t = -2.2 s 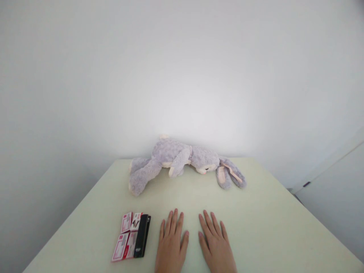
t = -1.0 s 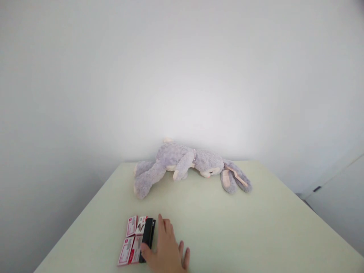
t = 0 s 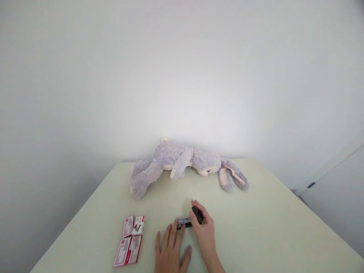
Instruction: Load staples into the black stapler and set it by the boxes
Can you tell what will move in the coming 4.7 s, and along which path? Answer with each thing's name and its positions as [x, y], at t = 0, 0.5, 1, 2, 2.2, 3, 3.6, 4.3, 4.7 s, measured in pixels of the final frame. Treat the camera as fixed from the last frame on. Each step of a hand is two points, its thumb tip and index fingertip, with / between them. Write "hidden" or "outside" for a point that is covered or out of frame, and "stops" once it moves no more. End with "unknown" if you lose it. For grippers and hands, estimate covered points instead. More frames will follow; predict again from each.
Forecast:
black stapler: [191, 220] [199, 219] [199, 219] [199, 219] [199, 219] [199, 219] [206, 230] stops
red and white staple box with staples picture: [134, 249] [135, 249] [190, 254] [192, 252] [203, 249] [200, 249] [196, 253] stops
left hand: [184, 247]/[184, 227] [148, 249]/[143, 235] unknown
right hand: [192, 213]/[193, 206] [231, 235]/[225, 228] [199, 247]/[200, 259] [198, 247]/[196, 248] [205, 245]/[205, 248] [210, 252]/[201, 242] [195, 239]/[189, 236] [195, 248]/[192, 241] [214, 231]/[212, 227]

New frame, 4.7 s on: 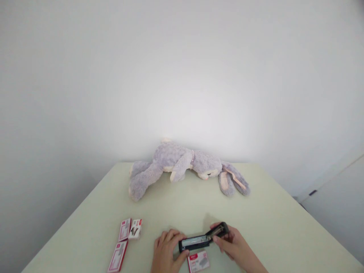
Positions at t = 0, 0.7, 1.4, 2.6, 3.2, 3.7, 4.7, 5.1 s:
black stapler: [205, 240] [197, 233] [207, 248] [194, 249] stops
red and white staple box with staples picture: [198, 262] [206, 257] [171, 267] [184, 256] [184, 256] hidden hidden hidden
red-bordered staple box: [118, 256] [118, 256] [118, 256] [131, 259] [167, 254] [185, 258] [186, 259] hidden
red-bordered staple box: [125, 229] [125, 229] [125, 229] [125, 229] [125, 229] [125, 229] [135, 261] [186, 256]
left hand: [190, 253]/[188, 240] outside/[219, 270] outside/[172, 243] outside/[135, 246] [172, 250]/[174, 243] outside/[191, 240] outside/[138, 246] outside/[190, 241]
right hand: [215, 238]/[212, 233] [202, 241]/[201, 234] [207, 249]/[208, 250] [195, 251]/[194, 249] [194, 251]/[194, 248] [195, 250]/[195, 251] [194, 251]/[193, 249] [196, 251]/[194, 248]

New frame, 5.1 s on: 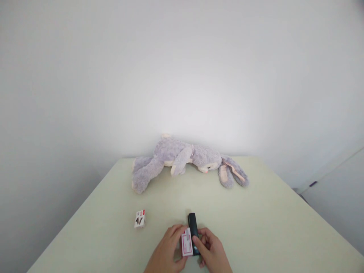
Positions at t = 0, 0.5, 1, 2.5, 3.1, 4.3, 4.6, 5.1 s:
black stapler: [193, 234] [194, 234] [194, 234] [245, 213] stops
red-bordered staple box: [187, 242] [240, 218] stops
small white box with stapler picture: [140, 218] [152, 217] [184, 221] [232, 202] stops
left hand: [184, 260]/[191, 228] [152, 211]/[151, 210] [181, 217]/[184, 215] [169, 242]/[167, 225] [171, 237]/[169, 218] unknown
right hand: [195, 237]/[194, 235] [195, 260]/[198, 226] [194, 259]/[193, 228] [203, 251]/[200, 234] [197, 245]/[195, 223] stops

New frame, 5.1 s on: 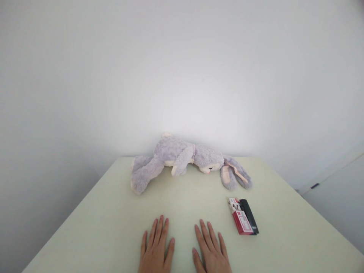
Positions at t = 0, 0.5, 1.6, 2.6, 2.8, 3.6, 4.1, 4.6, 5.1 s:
black stapler: [249, 216] [249, 216] [249, 216] [249, 216] [249, 216] [249, 215] [194, 234] [212, 234] [210, 233]
red-bordered staple box: hidden hidden hidden hidden hidden hidden hidden [168, 235] [157, 241]
red-bordered staple box: [243, 221] [243, 221] [243, 221] [243, 221] [243, 221] [244, 221] [185, 243] [166, 233] [165, 214]
small white box with stapler picture: [234, 205] [234, 205] [234, 205] [234, 205] [234, 205] [235, 204] [184, 219] stops
right hand: [197, 248]/[195, 226] [196, 246]/[195, 226] [197, 246]/[195, 226] [197, 247]/[195, 226] [198, 248]/[195, 226] [254, 209]/[247, 210] [194, 230]/[193, 228] [211, 228]/[211, 227] [208, 232]/[211, 228]

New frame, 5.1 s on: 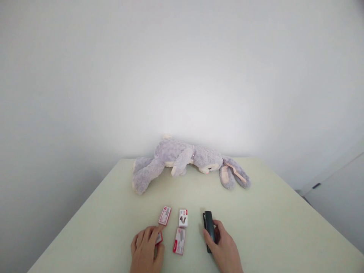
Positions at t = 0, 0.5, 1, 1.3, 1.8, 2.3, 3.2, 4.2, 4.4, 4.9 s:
black stapler: [209, 231] [211, 232] [192, 235] [194, 231] [204, 231] [204, 231] [204, 231] [204, 231] [205, 231] [188, 230]
red and white staple box with staples picture: [179, 240] [181, 241] [191, 258] [194, 253] [194, 252] [198, 251] [188, 253] [195, 250] stops
red-bordered staple box: [158, 238] [151, 233] stops
small white box with stapler picture: [183, 218] [184, 213] [184, 210] stops
left hand: [158, 239]/[163, 224] [179, 242]/[182, 224] [190, 263]/[192, 242] [184, 264]/[188, 238] [178, 263]/[186, 248] [181, 265]/[185, 247] [183, 264]/[185, 244] [187, 251]/[187, 240] [194, 257]/[188, 238] [196, 259]/[188, 242]
right hand: [207, 229]/[209, 226] [212, 236]/[211, 226] [192, 238]/[191, 231] [198, 223]/[199, 222] [225, 237]/[220, 248] [204, 247]/[208, 255] [186, 242]/[183, 243] [209, 250]/[211, 255] [222, 234]/[219, 225] [190, 237]/[190, 232]

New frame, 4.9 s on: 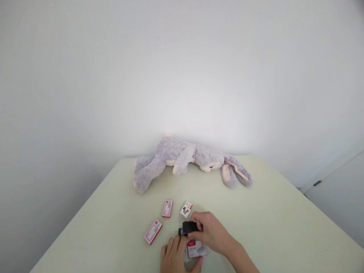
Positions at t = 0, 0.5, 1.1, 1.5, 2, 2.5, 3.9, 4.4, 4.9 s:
black stapler: [191, 228] [198, 227] [200, 231] [212, 233] [172, 233] [147, 221] stops
red and white staple box with staples picture: [196, 249] [165, 247] [172, 233] [190, 226] [164, 239] [137, 231] stops
red-bordered staple box: [153, 231] [154, 230] hidden hidden hidden hidden [129, 235] stops
red-bordered staple box: [167, 208] [167, 208] [170, 208] [184, 206] [158, 218] [133, 213] stops
small white box with stapler picture: [187, 209] [187, 209] [187, 209] [192, 210] [165, 221] [140, 212] stops
left hand: [198, 257]/[190, 241] [163, 248]/[156, 244] [174, 232]/[175, 213] [189, 225]/[190, 208] [161, 237]/[162, 221] [134, 229]/[133, 214] [187, 238]/[188, 218] stops
right hand: [193, 236]/[192, 231] [201, 233]/[199, 228] [205, 237]/[203, 232] [210, 224]/[212, 228] [172, 235]/[171, 228] [154, 226]/[154, 215] unknown

